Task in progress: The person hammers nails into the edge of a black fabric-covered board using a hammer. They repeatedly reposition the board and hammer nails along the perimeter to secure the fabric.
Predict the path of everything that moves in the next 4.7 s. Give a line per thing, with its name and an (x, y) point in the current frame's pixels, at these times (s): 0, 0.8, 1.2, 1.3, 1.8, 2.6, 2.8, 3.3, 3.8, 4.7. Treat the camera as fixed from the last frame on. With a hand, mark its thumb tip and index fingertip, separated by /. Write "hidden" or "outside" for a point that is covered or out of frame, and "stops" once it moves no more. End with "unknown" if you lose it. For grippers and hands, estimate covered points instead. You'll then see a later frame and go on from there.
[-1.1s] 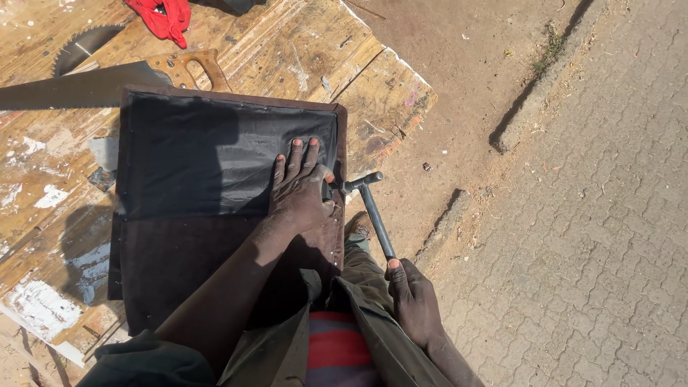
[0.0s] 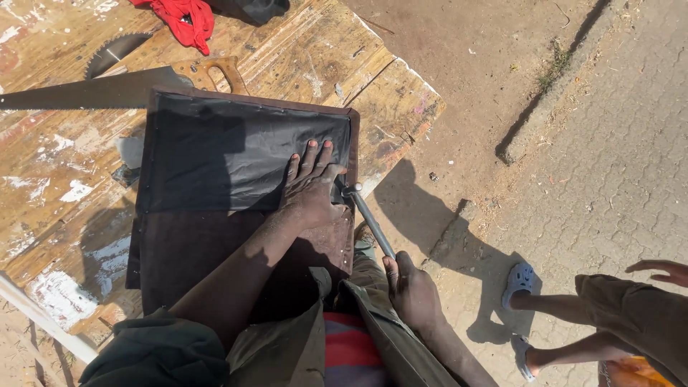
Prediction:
metal hammer: (369, 219) (389, 214) (396, 208) (397, 207) (390, 196) (375, 177) (396, 164) (378, 184) (409, 165) (374, 123)
small nail: hidden hidden (297, 196) (310, 180) (348, 154) (346, 156) hidden hidden hidden hidden
left hand: (338, 208)/(345, 172) (255, 207)/(258, 219) (292, 204)/(307, 193) (310, 184)/(320, 179) (343, 160)/(347, 159) (342, 160)/(341, 158) (331, 164)/(344, 150) (339, 169)/(350, 135) (336, 178)/(333, 139) (280, 202)/(284, 213)
right hand: (395, 259)/(399, 270) (400, 258)/(398, 285) (404, 253)/(398, 279) (403, 251)/(398, 279) (404, 241)/(399, 266) (392, 216)/(398, 240) (406, 217)/(403, 240) (393, 223)/(392, 244) (410, 211)/(410, 238) (377, 154)/(383, 166)

